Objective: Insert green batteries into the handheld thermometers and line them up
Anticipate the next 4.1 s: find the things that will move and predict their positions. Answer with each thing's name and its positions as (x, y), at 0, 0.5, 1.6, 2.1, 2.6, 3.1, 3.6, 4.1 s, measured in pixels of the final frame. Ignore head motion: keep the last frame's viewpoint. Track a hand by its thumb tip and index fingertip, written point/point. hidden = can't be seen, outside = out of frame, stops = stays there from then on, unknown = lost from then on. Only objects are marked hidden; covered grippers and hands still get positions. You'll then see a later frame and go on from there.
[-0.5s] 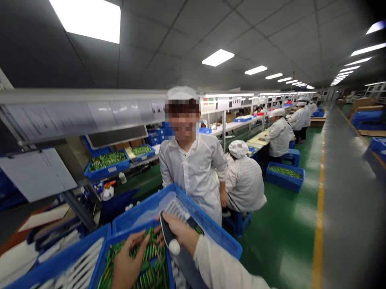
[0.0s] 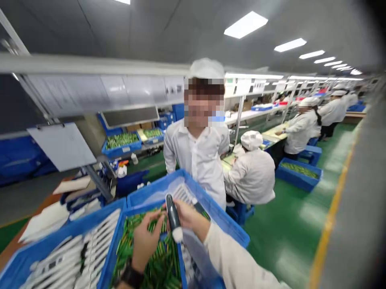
green battery: (162, 213) (163, 208) (167, 207) (165, 209) (163, 211) (167, 211) (172, 206) hidden
green battery: hidden hidden hidden hidden hidden (164, 220) (170, 208) (166, 211)
left hand: (163, 215)/(161, 212) (164, 212)/(163, 208) (165, 214)/(167, 206) unknown
right hand: (173, 195)/(164, 205) (168, 204)/(166, 214) (170, 202)/(167, 212) unknown

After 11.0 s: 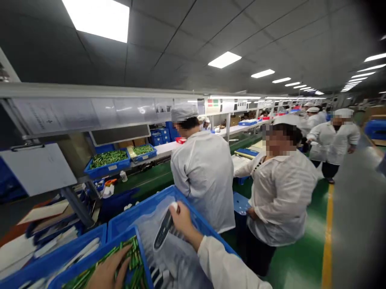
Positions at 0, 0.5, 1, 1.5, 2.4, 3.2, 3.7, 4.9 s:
white and dark gray thermometer: (165, 226) (150, 237) (148, 238) (148, 234) (147, 235) (153, 232) (144, 233) (137, 246)
green battery: hidden (136, 257) (137, 255) (135, 245) (137, 245) (143, 242) (132, 238) hidden
green battery: hidden hidden hidden hidden hidden hidden (108, 257) (121, 256)
left hand: (130, 261)/(135, 251) (138, 258)/(143, 245) (143, 259)/(143, 261) (135, 261)/(142, 248) (132, 256)/(132, 240) (135, 271)/(137, 267) (120, 251)/(115, 243) (129, 252)/(127, 249)
right hand: (171, 206)/(174, 211) (158, 215)/(160, 218) (158, 218)/(160, 222) (160, 215)/(162, 221) (163, 215)/(165, 220) (165, 214)/(167, 219) (158, 222)/(163, 223) (146, 239)/(153, 238)

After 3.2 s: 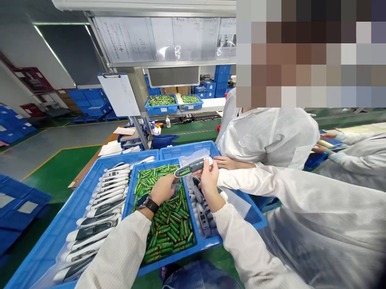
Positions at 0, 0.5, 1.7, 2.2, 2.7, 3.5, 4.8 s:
white and dark gray thermometer: (193, 167) (187, 165) (180, 171) (177, 173) (181, 171) (182, 170) (178, 175)
green battery: (185, 170) (178, 164) hidden hidden hidden hidden hidden
green battery: hidden (162, 168) (169, 172) (166, 171) (171, 170) hidden (167, 173)
left hand: (176, 184)/(177, 183) (170, 168)/(166, 162) (175, 172)/(173, 169) (172, 171)/(170, 165) (174, 173)/(173, 164) (170, 171)/(172, 167) (173, 170)/(169, 167)
right hand: (207, 158)/(205, 163) (199, 162)/(202, 165) (188, 169)/(192, 171) (187, 171)/(191, 173) (193, 166)/(196, 171) (189, 171)/(189, 174) (186, 171)/(191, 176)

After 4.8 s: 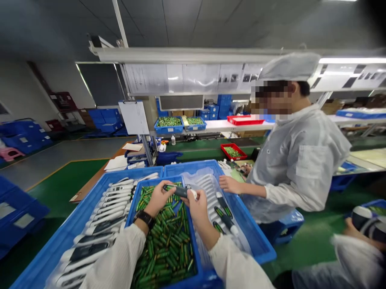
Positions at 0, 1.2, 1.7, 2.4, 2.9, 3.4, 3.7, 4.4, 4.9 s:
white and dark gray thermometer: (181, 192) (214, 197) (216, 197) hidden hidden hidden hidden hidden hidden
white and dark gray thermometer: hidden hidden hidden (201, 177) (185, 181) (178, 185) (178, 187) (175, 189) (186, 182)
green battery: (171, 189) (209, 191) (210, 191) hidden hidden hidden hidden hidden hidden
green battery: hidden hidden hidden (168, 184) (165, 182) (169, 181) (172, 181) (168, 183) (182, 174)
left hand: (176, 186)/(172, 183) (177, 201)/(174, 193) (177, 202)/(174, 201) (172, 186)/(172, 183) (168, 183)/(169, 178) (170, 187)/(173, 184) (173, 188)/(176, 185) (172, 182)/(169, 175) (179, 202)/(179, 199)
right hand: (189, 187)/(194, 193) (211, 195)/(216, 196) (197, 195)/(199, 196) (201, 180)/(202, 178) (188, 183)/(189, 184) (182, 192)/(183, 191) (181, 194)/(183, 192) (180, 196)/(181, 194) (190, 186)/(191, 187)

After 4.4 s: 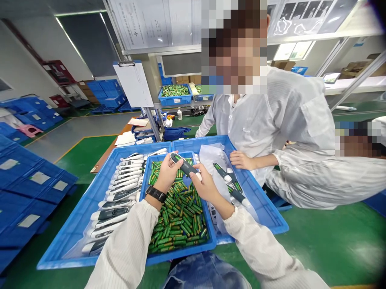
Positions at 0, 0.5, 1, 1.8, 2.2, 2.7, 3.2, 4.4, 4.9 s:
white and dark gray thermometer: (186, 166) (198, 160) (197, 158) (193, 165) (191, 166) (191, 166) (207, 157) (226, 174) (226, 174)
green battery: (178, 160) (193, 151) (193, 150) (188, 159) (184, 159) (185, 160) (204, 148) (222, 169) (222, 169)
green battery: hidden (186, 175) (180, 163) (179, 158) (176, 159) (178, 158) (202, 149) (220, 170) (220, 170)
left hand: (182, 159)/(178, 152) (189, 178)/(189, 175) (186, 165)/(184, 160) (179, 158)/(178, 153) (181, 159)/(179, 154) (183, 159)/(180, 157) (181, 161)/(178, 160) (187, 174)/(183, 168) (185, 177)/(187, 173)
right hand: (191, 173)/(192, 171) (202, 163)/(202, 164) (202, 163)/(202, 164) (195, 171)/(195, 168) (196, 170)/(195, 169) (196, 170)/(196, 169) (209, 157)/(210, 161) unknown

